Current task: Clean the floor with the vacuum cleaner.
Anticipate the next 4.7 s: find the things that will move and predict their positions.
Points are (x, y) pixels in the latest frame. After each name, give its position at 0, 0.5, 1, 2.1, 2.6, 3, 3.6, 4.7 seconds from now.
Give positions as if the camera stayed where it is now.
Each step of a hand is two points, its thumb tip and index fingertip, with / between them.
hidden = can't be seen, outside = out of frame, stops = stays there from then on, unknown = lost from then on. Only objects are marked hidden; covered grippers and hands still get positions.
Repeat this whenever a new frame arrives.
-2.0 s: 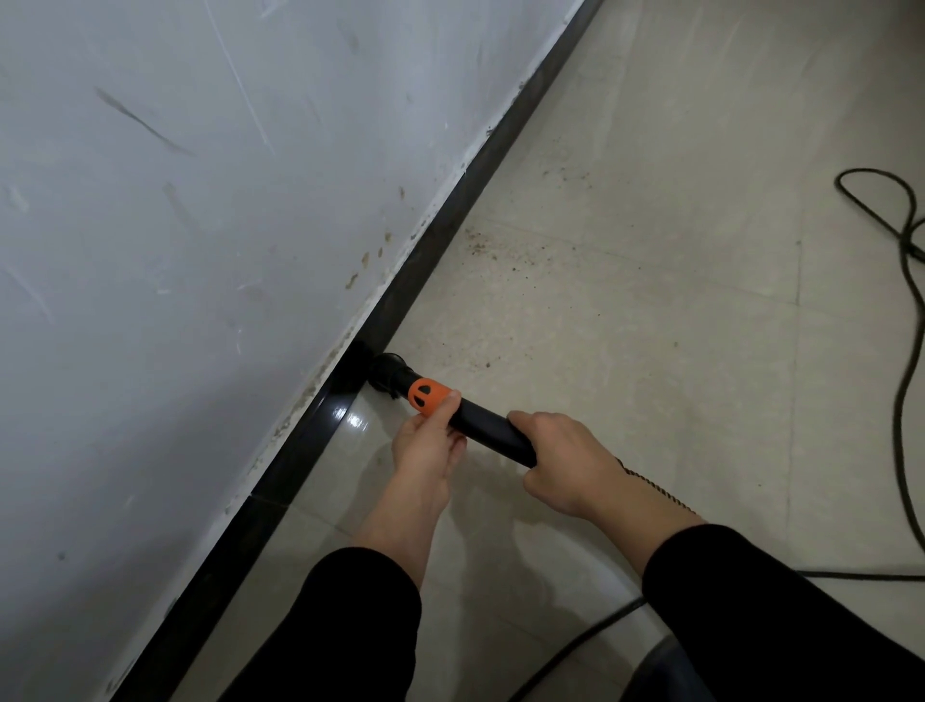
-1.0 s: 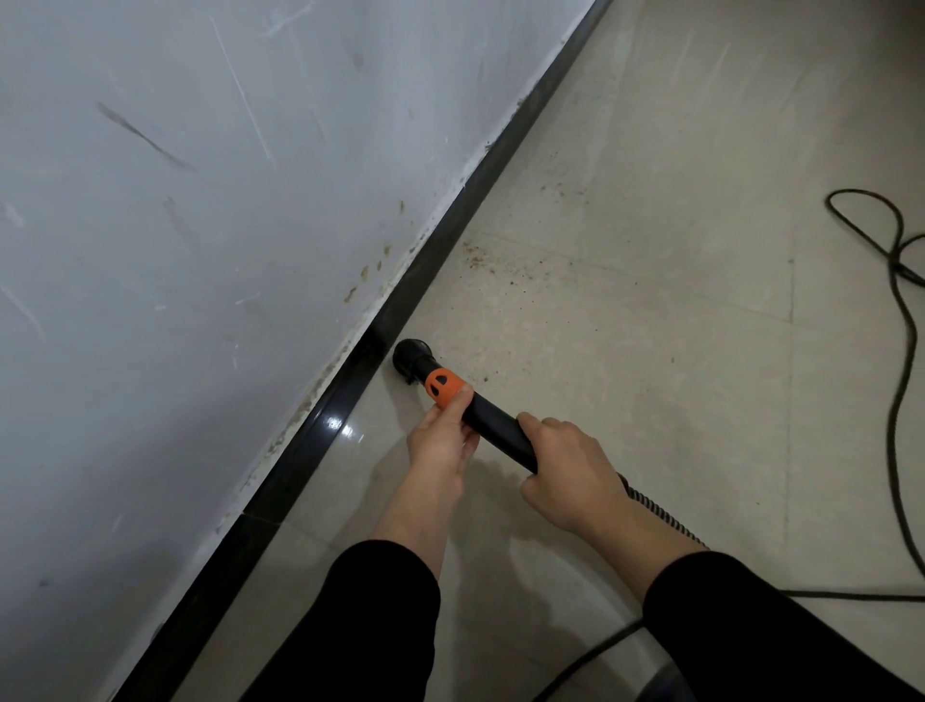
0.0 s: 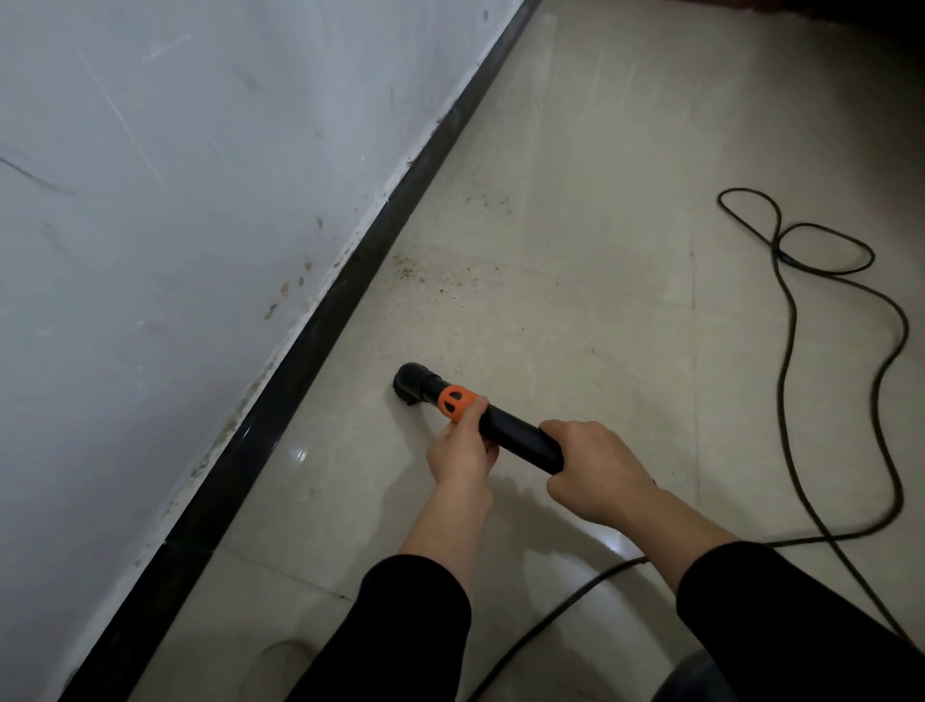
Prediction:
black and orange vacuum hose handle with brush nozzle: (494, 423) (541, 419) (587, 422) (717, 475) (689, 464) (713, 497) (694, 445) (617, 348)
left hand: (490, 402)/(485, 415) (537, 398)/(532, 409) (583, 400)/(576, 415) (718, 453)/(697, 463) (685, 439)/(673, 452) (708, 478)/(694, 486) (692, 423)/(678, 435) (615, 329)/(602, 343)
right hand: (563, 470)/(551, 458) (608, 471)/(594, 456) (656, 479)/(641, 461) (769, 556)/(780, 530) (724, 542)/(742, 516) (801, 576)/(770, 548) (744, 520)/(751, 492) (663, 389)/(654, 376)

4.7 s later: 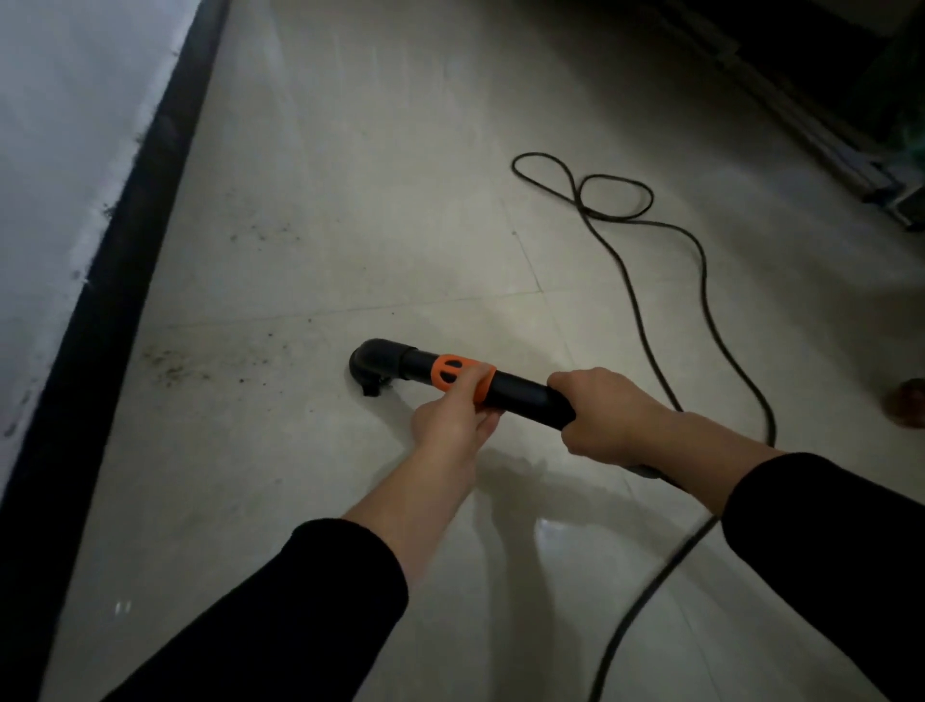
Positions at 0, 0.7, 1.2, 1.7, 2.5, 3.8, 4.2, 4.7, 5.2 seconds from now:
black and orange vacuum hose handle with brush nozzle: (502, 391) (485, 424) (455, 460) (406, 499) (315, 534) (344, 506) (374, 492) (404, 447) (367, 446)
left hand: (491, 368)/(479, 386) (473, 401)/(461, 415) (444, 437)/(437, 455) (393, 479)/(390, 494) (296, 517)/(293, 533) (325, 477)/(328, 490) (355, 460)/(355, 476) (389, 416)/(390, 436) (353, 418)/(353, 434)
right hand: (572, 422)/(557, 410) (564, 456)/(550, 447) (545, 495)/(530, 480) (501, 529)/(487, 512) (414, 565)/(396, 537) (435, 547)/(433, 538) (460, 537)/(458, 524) (481, 498)/(484, 485) (433, 498)/(431, 474)

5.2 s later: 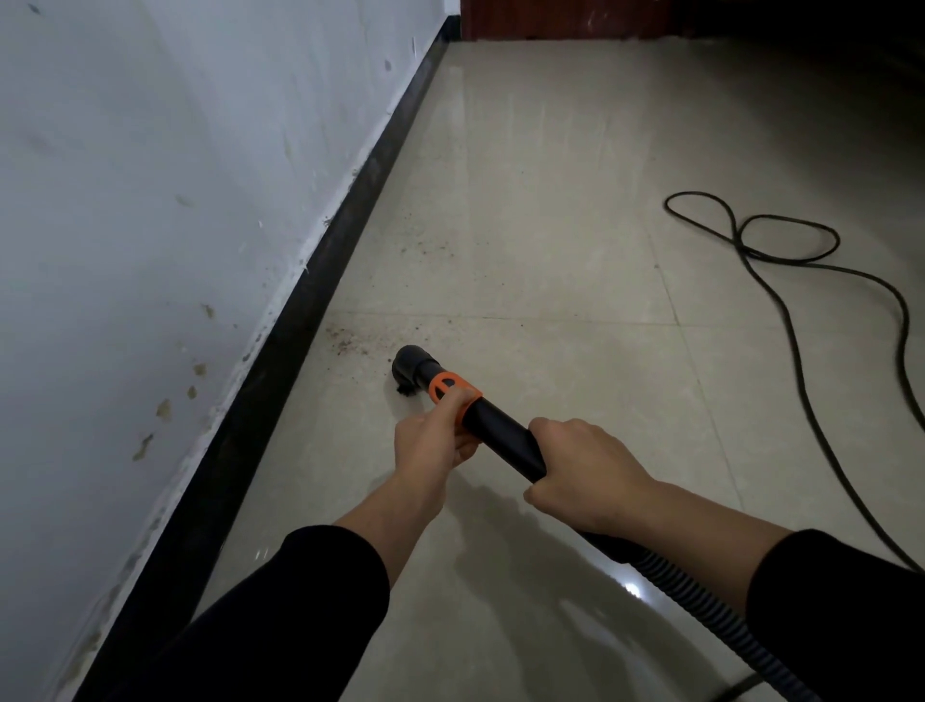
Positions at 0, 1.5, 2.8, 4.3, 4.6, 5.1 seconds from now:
black and orange vacuum hose handle with brush nozzle: (483, 418) (375, 432) (370, 384) (449, 393) (478, 393) (524, 396)
left hand: (475, 392)/(472, 407) (364, 409)/(367, 428) (361, 368)/(361, 372) (436, 375)/(436, 383) (465, 374)/(467, 384) (513, 373)/(511, 383)
right hand: (533, 479)/(535, 456) (430, 481)/(428, 464) (402, 425)/(398, 399) (485, 441)/(489, 417) (516, 443)/(518, 421) (563, 449)/(563, 425)

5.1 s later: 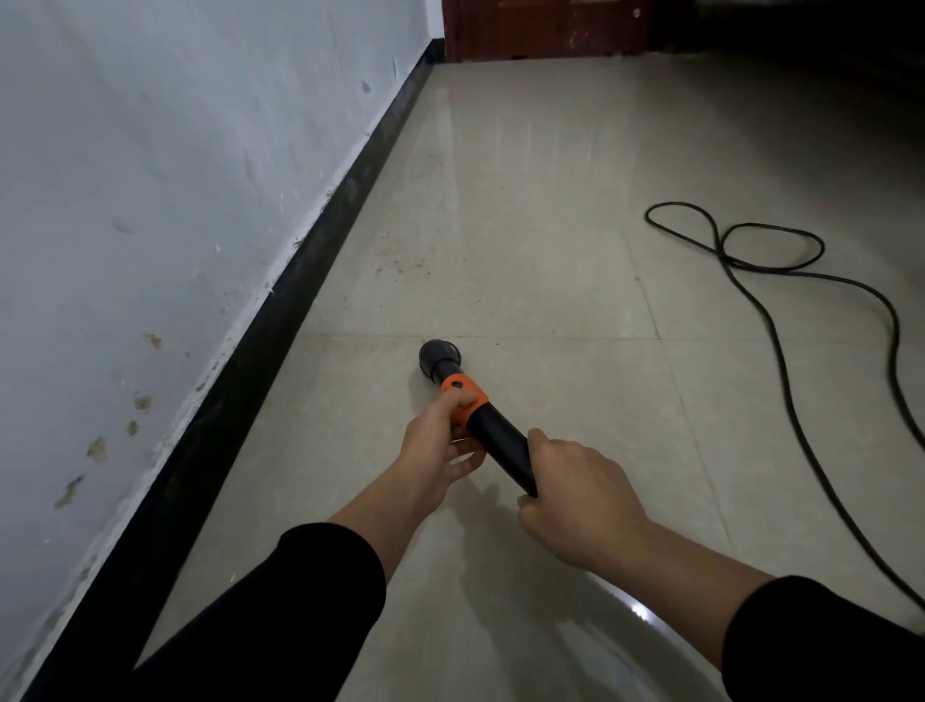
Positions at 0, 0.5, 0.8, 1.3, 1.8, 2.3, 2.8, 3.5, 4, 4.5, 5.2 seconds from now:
black and orange vacuum hose handle with brush nozzle: (487, 423) (545, 431) (573, 423) (623, 375) (659, 341) (653, 321) (622, 327) (542, 346) (475, 350) (426, 349) (362, 355)
left hand: (476, 398)/(477, 407) (533, 402)/(533, 414) (563, 394)/(558, 409) (612, 353)/(605, 371) (648, 318)/(645, 346) (649, 305)/(627, 329) (619, 306)/(607, 329) (540, 323)/(525, 350) (469, 329)/(461, 352) (420, 333)/(414, 349) (355, 339)/(351, 350)
right hand: (526, 481)/(525, 454) (580, 499)/(581, 464) (613, 488)/(615, 460) (656, 433)/(670, 416) (697, 396)/(698, 375) (683, 365)/(685, 346) (657, 378)/(662, 362) (578, 399)/(580, 380) (514, 398)/(511, 381) (460, 395)/(463, 379) (395, 396)/(393, 378)

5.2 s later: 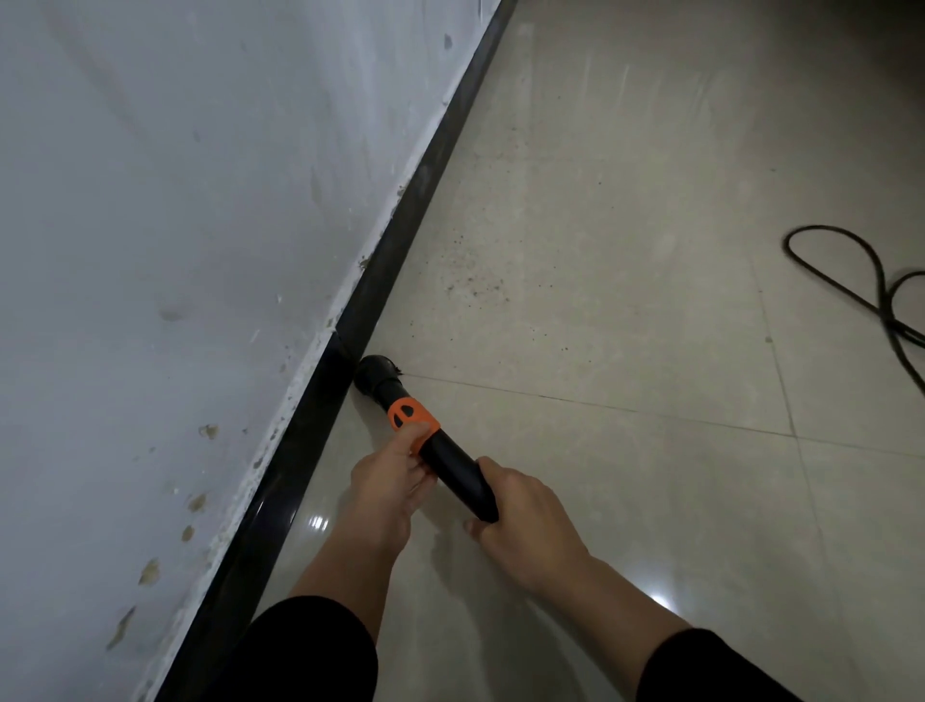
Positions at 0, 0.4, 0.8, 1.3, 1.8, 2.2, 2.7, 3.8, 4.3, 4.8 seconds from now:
black and orange vacuum hose handle with brush nozzle: (439, 450) (429, 435) (428, 414) (460, 419) (504, 432) (542, 441) (588, 447) (688, 448) (655, 430) (663, 411)
left hand: (432, 427)/(426, 437) (421, 410)/(418, 420) (419, 392)/(421, 400) (449, 399)/(450, 406) (494, 411)/(493, 419) (530, 417)/(527, 427) (573, 419)/(568, 431) (675, 419)/(652, 431) (644, 405)/(626, 417) (655, 386)/(641, 397)
right hand: (476, 513)/(475, 489) (456, 487)/(456, 455) (457, 462)/(455, 428) (496, 471)/(490, 434) (543, 490)/(539, 453) (585, 502)/(582, 469) (637, 512)/(635, 486) (746, 522)/(755, 501) (698, 500)/(707, 480) (717, 482)/(706, 461)

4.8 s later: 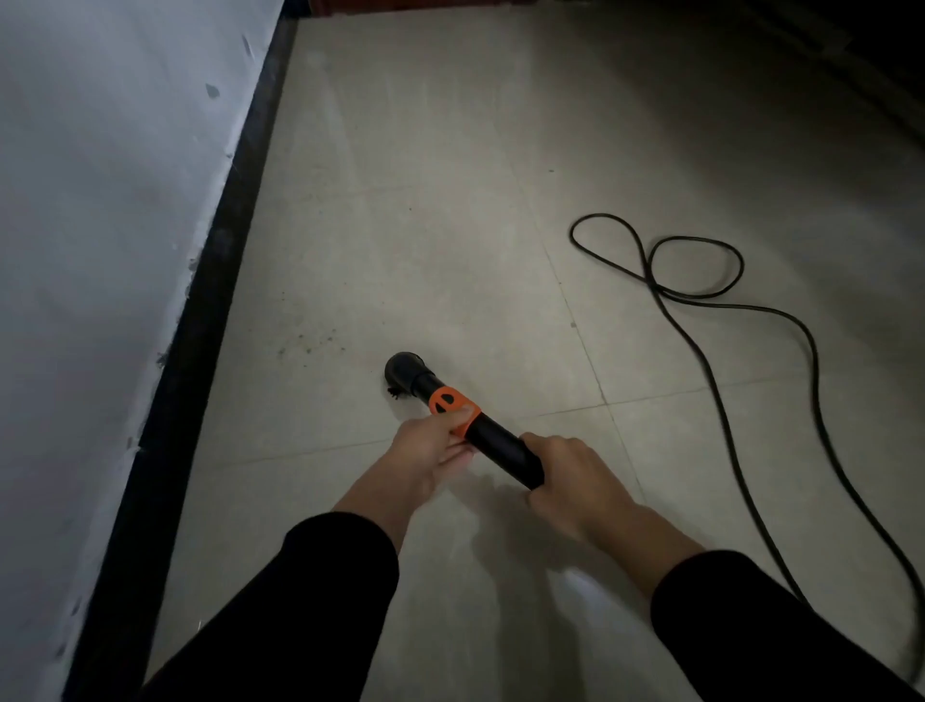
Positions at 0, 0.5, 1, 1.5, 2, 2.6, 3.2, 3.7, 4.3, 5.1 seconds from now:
black and orange vacuum hose handle with brush nozzle: (484, 431) (519, 360) (524, 346) (482, 341) (466, 336) (457, 346) (450, 368) (433, 374) (394, 373) (326, 388)
left hand: (473, 411)/(469, 420) (511, 338)/(509, 357) (518, 328)/(509, 346) (475, 325)/(469, 344) (459, 321)/(455, 338) (451, 331)/(445, 345) (442, 352)/(432, 367) (426, 356)/(417, 373) (386, 356)/(382, 369) (317, 371)/(313, 385)
right hand: (536, 483)/(525, 468) (560, 400)/(562, 381) (567, 383)/(564, 365) (525, 378)/(524, 360) (509, 368)/(505, 353) (507, 389)/(498, 366) (504, 410)/(490, 384) (489, 411)/(472, 387) (454, 405)/(436, 382) (382, 404)/(368, 393)

